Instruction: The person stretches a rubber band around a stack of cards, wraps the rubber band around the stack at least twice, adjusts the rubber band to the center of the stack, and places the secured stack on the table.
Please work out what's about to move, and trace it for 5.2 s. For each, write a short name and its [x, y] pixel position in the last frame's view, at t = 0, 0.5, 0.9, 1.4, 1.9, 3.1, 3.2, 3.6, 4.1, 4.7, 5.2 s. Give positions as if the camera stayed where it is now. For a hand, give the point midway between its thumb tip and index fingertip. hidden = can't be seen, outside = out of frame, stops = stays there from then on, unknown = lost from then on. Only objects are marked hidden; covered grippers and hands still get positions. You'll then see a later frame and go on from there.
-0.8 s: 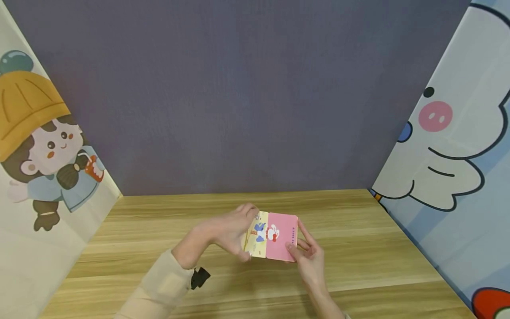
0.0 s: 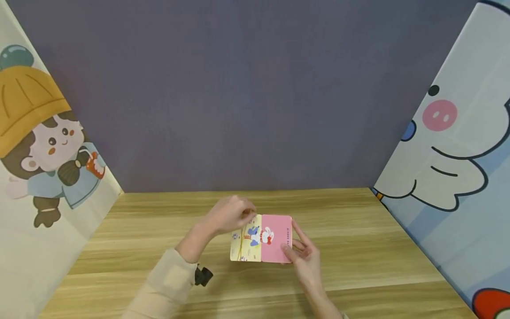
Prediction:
stack of pink and yellow cards: [261, 238] [262, 238] [265, 236] [270, 227] [271, 220] [267, 216] stops
yellow rubber band: [241, 239] [242, 240] [245, 239] [250, 227] [251, 218] [249, 215] [250, 215] [251, 213] [251, 214] [255, 213] [255, 212]
left hand: [257, 216] [255, 212] [251, 214] [243, 217] [241, 228] [255, 241] [255, 241] [250, 240] [258, 241] stops
right hand: [291, 236] [292, 236] [294, 233] [299, 226] [301, 219] [295, 214] stops

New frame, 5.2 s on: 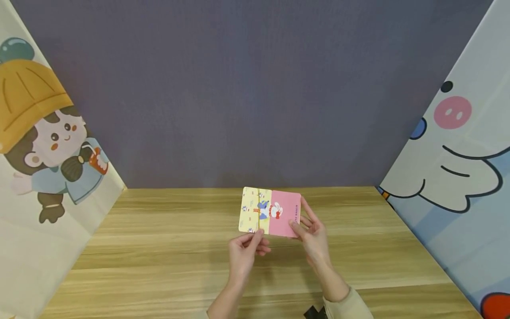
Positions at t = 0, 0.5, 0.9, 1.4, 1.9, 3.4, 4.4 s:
stack of pink and yellow cards: [270, 212] [271, 212] [270, 213] [273, 213] [272, 215] [269, 221] [266, 225]
yellow rubber band: [259, 210] [259, 211] [261, 211] [264, 212] [263, 214] [261, 220] [259, 225]
left hand: [263, 237] [261, 237] [268, 238] [263, 238] [266, 240] [265, 241] [254, 208]
right hand: [299, 212] [300, 214] [299, 213] [302, 213] [302, 216] [297, 219] [295, 223]

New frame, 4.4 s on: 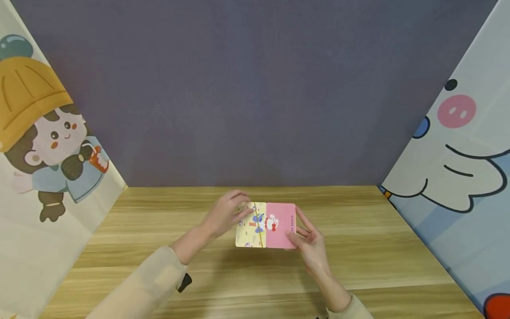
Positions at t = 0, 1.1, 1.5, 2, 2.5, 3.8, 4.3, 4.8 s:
stack of pink and yellow cards: [266, 225] [266, 225] [266, 226] [266, 226] [265, 226] [272, 207] [271, 201] [271, 202]
yellow rubber band: [259, 225] [261, 225] [262, 226] [263, 226] [263, 227] [271, 206] [270, 202] [270, 202]
left hand: [254, 208] [261, 208] [264, 210] [268, 209] [268, 210] [268, 215] [268, 230] [268, 228]
right hand: [295, 223] [295, 222] [294, 223] [295, 222] [293, 223] [300, 207] [301, 201] [300, 202]

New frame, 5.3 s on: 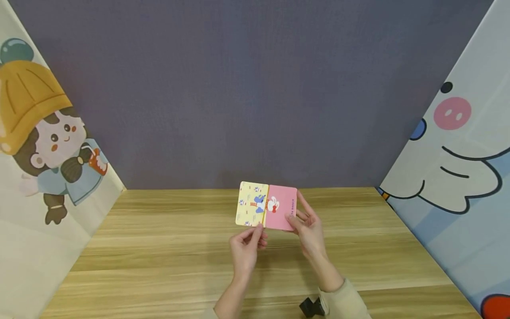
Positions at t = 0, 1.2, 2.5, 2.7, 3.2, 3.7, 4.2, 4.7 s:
stack of pink and yellow cards: [266, 206] [267, 210] [267, 216] [266, 217] [265, 216] [263, 219] [262, 224] [261, 225]
yellow rubber band: [265, 206] [267, 210] [267, 216] [266, 217] [265, 216] [262, 219] [261, 224] [261, 225]
left hand: [265, 228] [262, 234] [245, 210] [245, 212] [246, 211] [245, 217] [245, 222] [244, 223]
right hand: [296, 205] [295, 207] [294, 214] [293, 214] [288, 213] [285, 217] [282, 222] [282, 224]

